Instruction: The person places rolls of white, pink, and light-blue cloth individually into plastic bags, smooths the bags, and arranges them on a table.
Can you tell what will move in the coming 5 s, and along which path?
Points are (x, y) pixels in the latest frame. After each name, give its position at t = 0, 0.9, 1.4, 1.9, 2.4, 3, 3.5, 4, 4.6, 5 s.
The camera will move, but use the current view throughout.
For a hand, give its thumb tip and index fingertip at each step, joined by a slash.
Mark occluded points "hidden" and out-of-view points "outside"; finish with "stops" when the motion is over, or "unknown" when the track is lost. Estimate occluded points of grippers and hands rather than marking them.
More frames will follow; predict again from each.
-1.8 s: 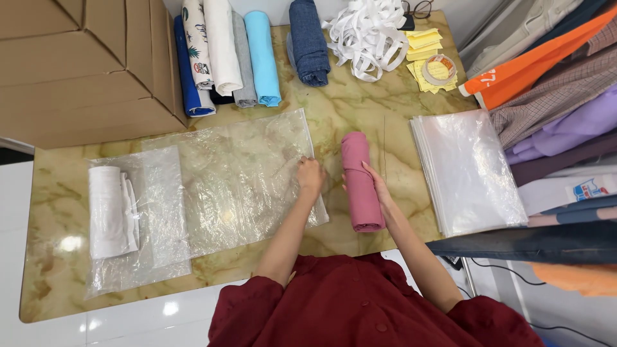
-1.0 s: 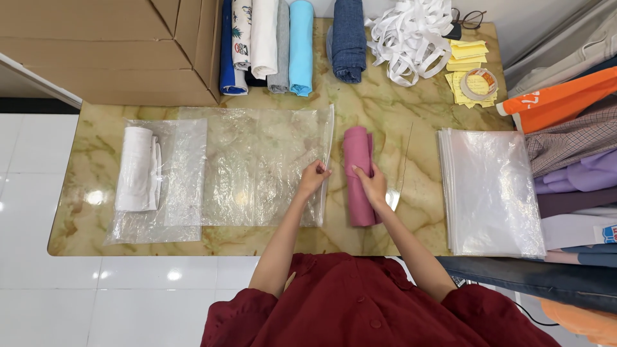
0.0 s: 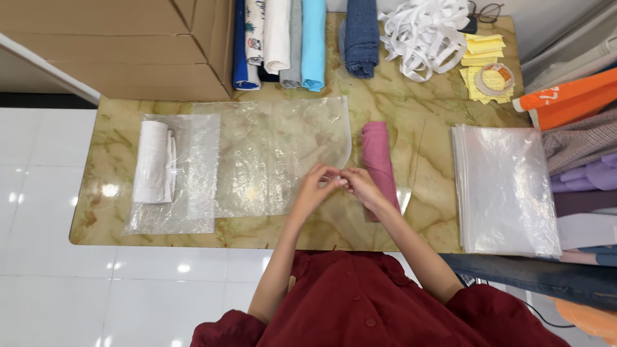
pink cloth roll: (379, 170) (379, 170) (379, 170) (379, 170) (379, 170) (379, 170) (379, 170) (379, 170) (380, 179) (373, 183)
clear plastic zip bag: (272, 160) (270, 170) (265, 167) (256, 171) (256, 176) (254, 181) (252, 182) (256, 179) (263, 178) (269, 177)
left hand: (345, 181)/(341, 172) (312, 176)/(306, 184) (276, 180)/(271, 187) (295, 168)/(297, 181) (321, 168)/(312, 175) (321, 171)/(315, 175) (324, 173)/(320, 167) (299, 165)/(300, 168) (317, 178)/(314, 181) (343, 188)/(337, 186)
right hand: (337, 173)/(337, 178) (317, 157)/(323, 160) (339, 90)/(336, 105) (312, 131)/(317, 141) (320, 171)/(315, 171) (314, 181)/(319, 185) (323, 175)/(318, 182) (333, 180)/(336, 182) (371, 185)/(392, 172) (366, 178)/(384, 178)

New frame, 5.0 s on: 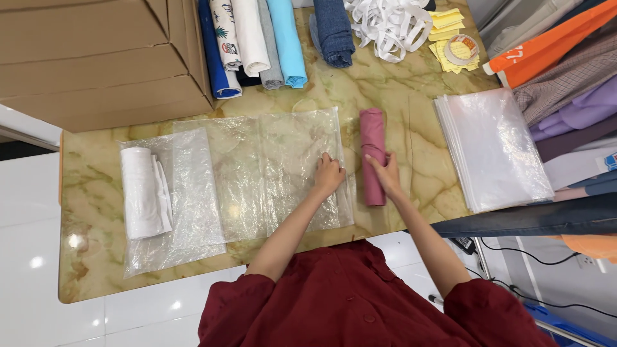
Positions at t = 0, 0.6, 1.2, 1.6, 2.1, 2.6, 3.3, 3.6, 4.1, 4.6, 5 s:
pink cloth roll: (373, 157) (351, 167) (357, 182) (342, 170) (327, 162) (310, 153) (292, 154) (283, 154) (280, 155) (306, 156) (343, 153)
clear plastic zip bag: (265, 175) (260, 177) (259, 174) (259, 173) (253, 168) (249, 168) (247, 166) (239, 177) (249, 175) (271, 171) (297, 170)
left hand: (342, 170)/(336, 170) (329, 165)/(330, 169) (317, 163)/(319, 167) (333, 165)/(332, 160) (343, 197)/(335, 201) (344, 200)/(339, 201) (339, 200)/(333, 202) (337, 201)/(328, 215) (316, 169)/(303, 148) (335, 174)/(335, 156) (370, 159)/(354, 138)
right hand: (364, 155)/(380, 152) (341, 167)/(360, 155) (352, 178)/(361, 166) (333, 170)/(347, 150) (316, 160)/(334, 142) (299, 156)/(320, 132) (293, 159)/(308, 157) (293, 163)/(299, 151) (308, 141)/(321, 146) (341, 157)/(344, 164) (366, 150)/(372, 154)

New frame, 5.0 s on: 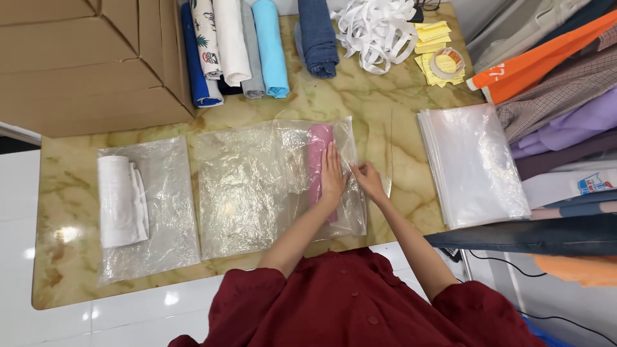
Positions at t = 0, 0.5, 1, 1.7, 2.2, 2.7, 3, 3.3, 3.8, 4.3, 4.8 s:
pink cloth roll: (322, 172) (312, 167) (308, 171) (300, 172) (293, 172) (287, 169) (288, 170) (283, 167) (280, 167) (277, 164) (275, 162)
clear plastic zip bag: (280, 183) (283, 178) (278, 181) (279, 180) (278, 178) (278, 176) (283, 176) (281, 171) (282, 174) (282, 173) (285, 167)
left hand: (352, 175)/(337, 153) (353, 170)/(341, 150) (329, 153)/(326, 136) (347, 147)/(338, 135) (339, 181)/(320, 164) (324, 166)/(318, 145) (333, 163)/(313, 144) (330, 148)/(317, 136) (323, 189)/(307, 172) (307, 152)/(297, 129) (319, 148)/(301, 132)

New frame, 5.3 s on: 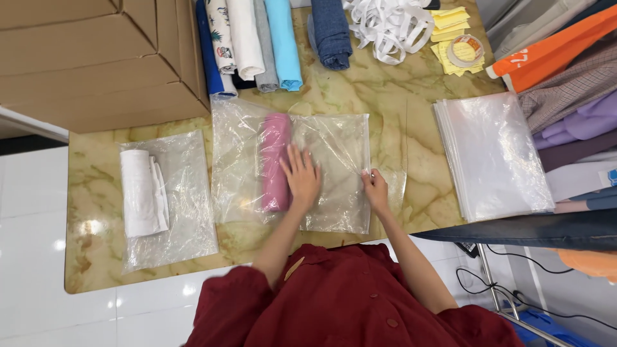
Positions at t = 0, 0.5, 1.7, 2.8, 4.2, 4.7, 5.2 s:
pink cloth roll: (276, 162) (266, 162) (254, 161) (248, 164) (237, 169) (237, 170) (244, 166)
clear plastic zip bag: (291, 168) (287, 170) (286, 171) (299, 170) (304, 175) (304, 173) (311, 171)
left hand: (319, 166)/(305, 149) (313, 171)/(298, 164) (299, 171)/(278, 158) (296, 142)/(278, 131) (280, 174)/(269, 161) (284, 183)/(263, 169) (281, 177)/(260, 161)
right hand: (363, 171)/(362, 176) (358, 173)/(359, 176) (364, 178)/(362, 181) (375, 168)/(377, 172) (378, 174)/(385, 180) (381, 169)/(385, 175) (387, 164)/(391, 168)

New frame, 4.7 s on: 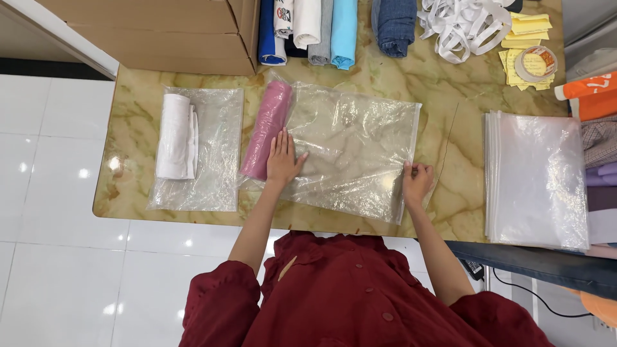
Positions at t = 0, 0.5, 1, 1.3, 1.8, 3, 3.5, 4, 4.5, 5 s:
clear plastic zip bag: (331, 147) (338, 147) (339, 144) (337, 139) (339, 143) (342, 158) (337, 157) (333, 149) (333, 144) (330, 145)
left hand: (308, 154)/(291, 136) (307, 146)/(290, 127) (320, 116)/(310, 97) (356, 115)/(342, 99) (356, 115)/(350, 108) (420, 119)/(417, 128) (419, 118)/(415, 125) (409, 108)/(409, 113) (405, 102)/(407, 107) (391, 85)/(392, 83)
right hand: (407, 161)/(410, 168) (415, 158)/(417, 164) (412, 158)/(416, 162) (419, 135)/(422, 140) (416, 105)/(420, 99) (419, 126)/(423, 118) (421, 121)/(419, 120) (414, 113)/(413, 114) (410, 111)/(411, 112) (401, 120)/(403, 123)

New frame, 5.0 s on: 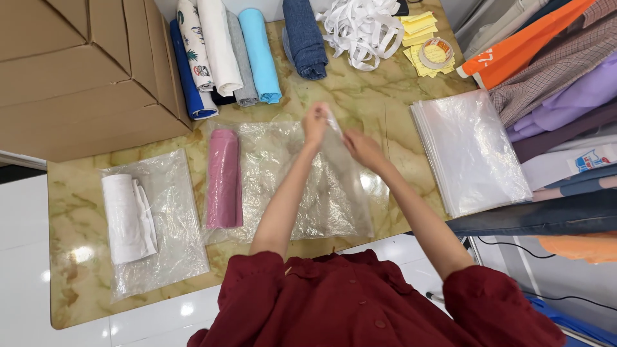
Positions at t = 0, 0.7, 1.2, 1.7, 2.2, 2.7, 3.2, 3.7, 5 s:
pink cloth roll: (225, 179) (225, 179) (225, 179) (225, 179) (225, 179) (221, 167) (293, 170) (296, 150) (304, 167)
clear plastic zip bag: (286, 179) (285, 185) (273, 185) (276, 175) (278, 179) (271, 188) (295, 157) (299, 166) (305, 186)
left hand: (324, 109)/(324, 106) (271, 108)/(278, 114) (349, 164)/(332, 152) (254, 203)/(247, 208) (270, 221)/(268, 233) (210, 217)/(214, 217) (217, 137)/(219, 143) (248, 202)/(247, 201) (265, 183)/(251, 181)
right hand: (341, 139)/(344, 141) (375, 207)/(382, 213) (332, 200)/(338, 199) (307, 154)/(306, 145) (267, 127)/(270, 112) (285, 103)/(288, 109) (366, 100)/(365, 104) (368, 179)/(367, 180) (341, 176)/(354, 166)

